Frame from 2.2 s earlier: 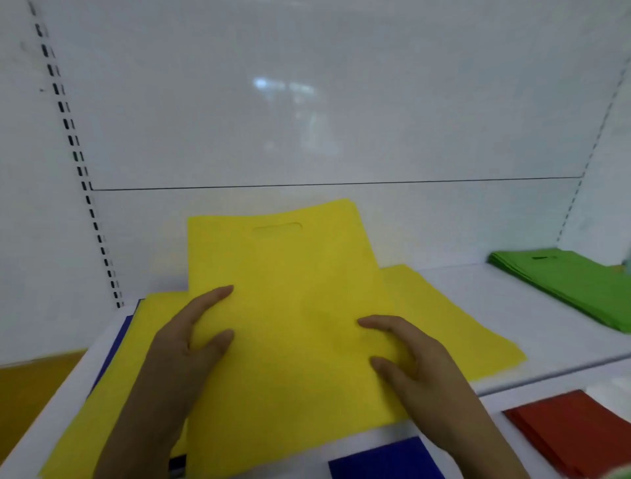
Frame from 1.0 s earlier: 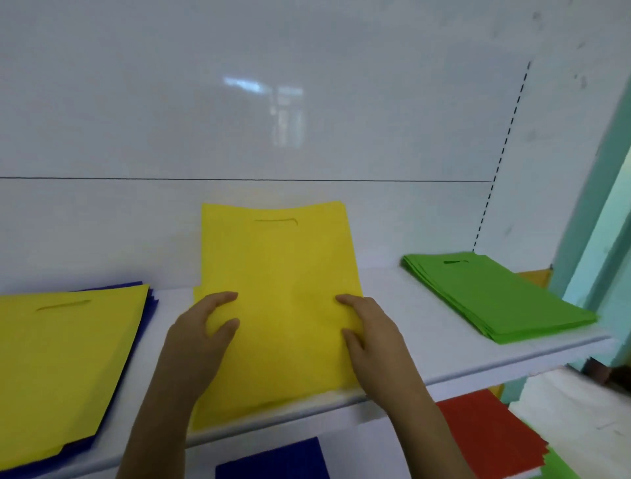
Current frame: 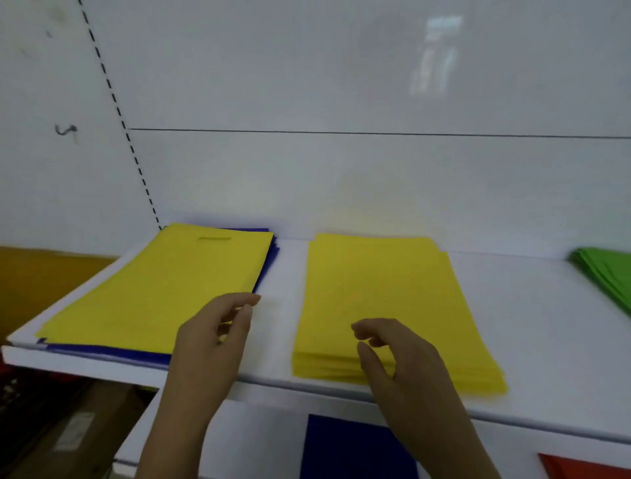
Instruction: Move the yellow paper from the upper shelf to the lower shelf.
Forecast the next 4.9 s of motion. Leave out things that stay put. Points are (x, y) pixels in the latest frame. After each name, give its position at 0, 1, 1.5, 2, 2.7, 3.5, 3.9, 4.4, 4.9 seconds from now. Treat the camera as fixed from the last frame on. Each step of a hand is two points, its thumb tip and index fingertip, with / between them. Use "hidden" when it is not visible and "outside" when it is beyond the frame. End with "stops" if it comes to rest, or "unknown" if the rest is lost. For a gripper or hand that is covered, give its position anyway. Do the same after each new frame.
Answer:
yellow bag with handle cutout: (170, 286) (167, 291) (169, 294) (164, 289) (156, 295) (159, 295) (157, 296) (125, 271) (171, 343)
left hand: (250, 306)/(266, 298) (119, 288)/(133, 272) (117, 266)/(131, 256) (127, 253)/(137, 241) (110, 240)/(133, 240) (124, 251)/(139, 241) (135, 257)/(151, 241) (102, 246)/(97, 211) (157, 295)/(136, 250)
right hand: (363, 340)/(350, 323) (213, 304)/(230, 289) (227, 300)/(238, 280) (217, 295)/(217, 276) (220, 298)/(211, 271) (221, 300)/(213, 276) (216, 297)/(211, 274) (176, 294)/(177, 259) (292, 403)/(250, 349)

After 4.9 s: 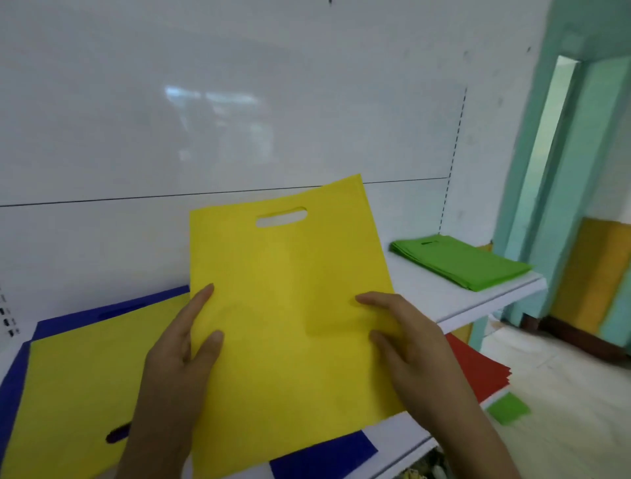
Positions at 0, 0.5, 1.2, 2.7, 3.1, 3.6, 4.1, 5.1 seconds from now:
yellow bag with handle cutout: (291, 326) (466, 369) (325, 298) (312, 308) (312, 308) (312, 308) (312, 308) hidden
yellow bag with handle cutout: (89, 390) (89, 390) (89, 390) (151, 381) (170, 378) (171, 379) (168, 357) (320, 297)
left hand: (220, 326)/(217, 285) (380, 370)/(387, 326) (285, 311)/(272, 289) (79, 405)/(64, 385) (71, 389)/(66, 372) (72, 357)/(75, 344) (61, 341)/(65, 307) (291, 284)/(286, 264)
right hand: (365, 328)/(348, 299) (528, 383)/(520, 351) (368, 295)/(355, 272) (206, 352)/(210, 329) (209, 358)/(209, 329) (217, 359)/(195, 340) (215, 337)/(200, 311) (373, 282)/(367, 261)

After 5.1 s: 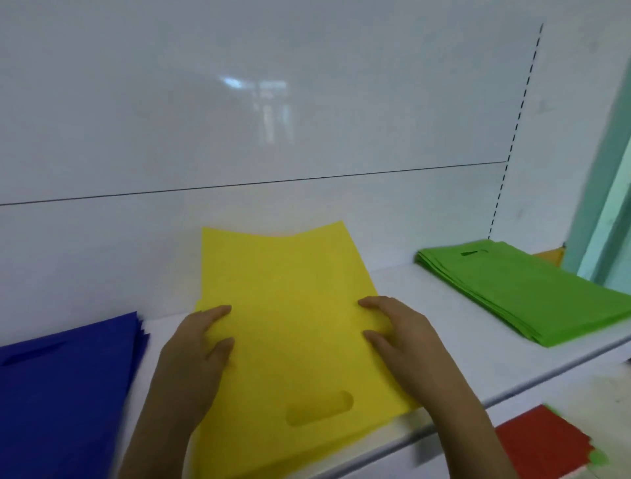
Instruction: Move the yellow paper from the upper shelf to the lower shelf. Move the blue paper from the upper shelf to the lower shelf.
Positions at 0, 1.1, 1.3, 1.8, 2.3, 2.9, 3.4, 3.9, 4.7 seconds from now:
yellow bag with handle cutout: (294, 341) (289, 362) stops
blue bag with handle cutout: (54, 400) (54, 400) (54, 400) outside outside outside outside outside outside
left hand: (229, 337)/(229, 302) (7, 422)/(24, 393) outside outside outside outside outside outside outside
right hand: (365, 333)/(357, 300) (127, 436)/(124, 408) (39, 465)/(60, 408) (26, 462)/(58, 412) (45, 449)/(67, 391) (53, 439)/(54, 391) (53, 443)/(56, 383) (44, 443)/(84, 370) (39, 462)/(26, 419)

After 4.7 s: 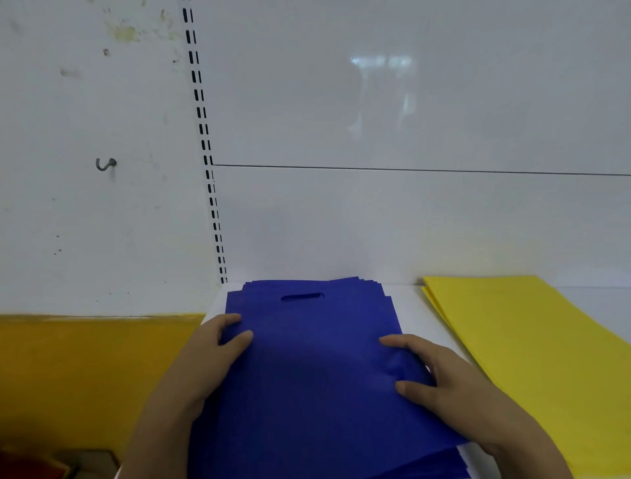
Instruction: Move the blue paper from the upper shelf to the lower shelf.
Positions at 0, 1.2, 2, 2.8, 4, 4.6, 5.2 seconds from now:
blue bag with handle cutout: (315, 375) (400, 416) outside outside outside stops
blue bag with handle cutout: hidden (257, 306) (257, 306) (257, 306) (257, 306) (309, 337) (336, 343)
left hand: (250, 329)/(244, 310) (310, 343)/(326, 310) outside outside outside (252, 384)/(237, 359) (284, 377)/(263, 343)
right hand: (392, 379)/(379, 342) (522, 456)/(507, 391) outside outside/(520, 471) outside (412, 381)/(410, 361) (405, 365)/(410, 340)

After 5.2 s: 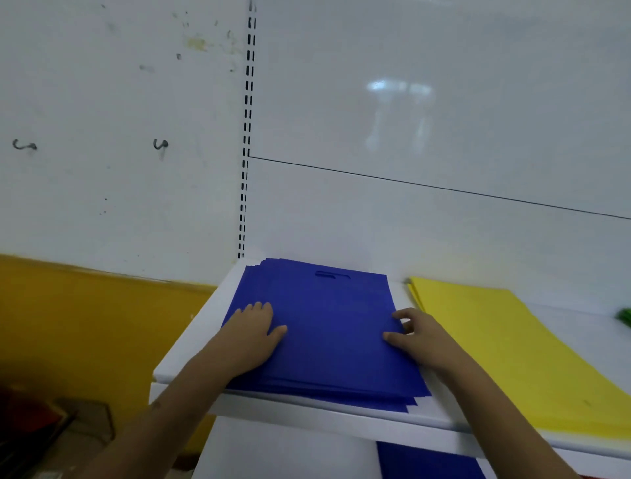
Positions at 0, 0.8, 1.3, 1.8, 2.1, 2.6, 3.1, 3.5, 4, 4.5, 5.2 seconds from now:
blue bag with handle cutout: (327, 328) (332, 332) (337, 328) (319, 333) (316, 332) (321, 334) (324, 332) (331, 333) (324, 338) (325, 361) (333, 346)
left hand: (286, 323)/(272, 300) (275, 288)/(278, 283) (283, 294)/(291, 264) (277, 298)/(258, 271) (277, 306)/(260, 316) (296, 316)/(275, 289) (278, 306)/(269, 297) (295, 298)/(282, 284) (280, 297)/(288, 297) (289, 313)/(299, 286) (303, 302)/(317, 281)
right hand: (382, 333)/(390, 317) (383, 328)/(382, 305) (385, 319)/(388, 287) (367, 338)/(381, 306) (371, 337)/(380, 305) (379, 337)/(385, 311) (398, 338)/(389, 326) (396, 342)/(388, 323) (399, 347)/(387, 328) (394, 352)/(391, 328) (402, 358)/(399, 326)

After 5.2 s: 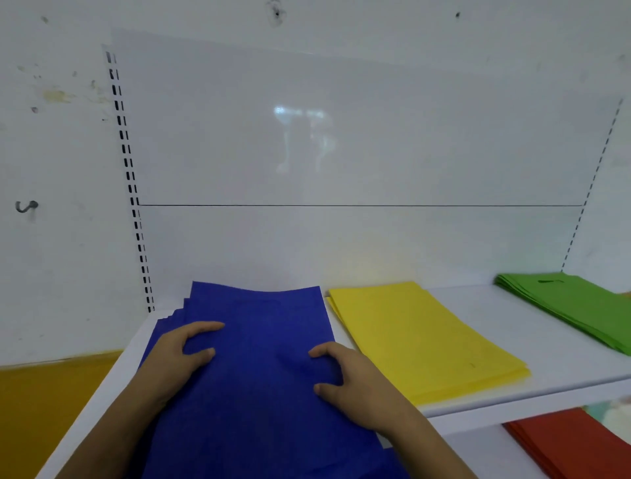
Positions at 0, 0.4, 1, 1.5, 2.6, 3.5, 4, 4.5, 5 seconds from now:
blue bag with handle cutout: (261, 380) (303, 396) outside outside outside stops
blue bag with handle cutout: (182, 335) (182, 335) (182, 335) (182, 335) (182, 335) (242, 376) (261, 372) (264, 360) (260, 383)
left hand: (215, 347)/(225, 322) (239, 348)/(246, 328) outside outside outside (196, 391)/(176, 383) (211, 358)/(203, 339) (186, 364)/(174, 343) (202, 358)/(208, 328)
right hand: (315, 376)/(309, 346) (371, 393)/(366, 366) outside outside outside (300, 367)/(305, 348) (315, 353)/(308, 337) (317, 342)/(309, 325) (302, 359)/(298, 340)

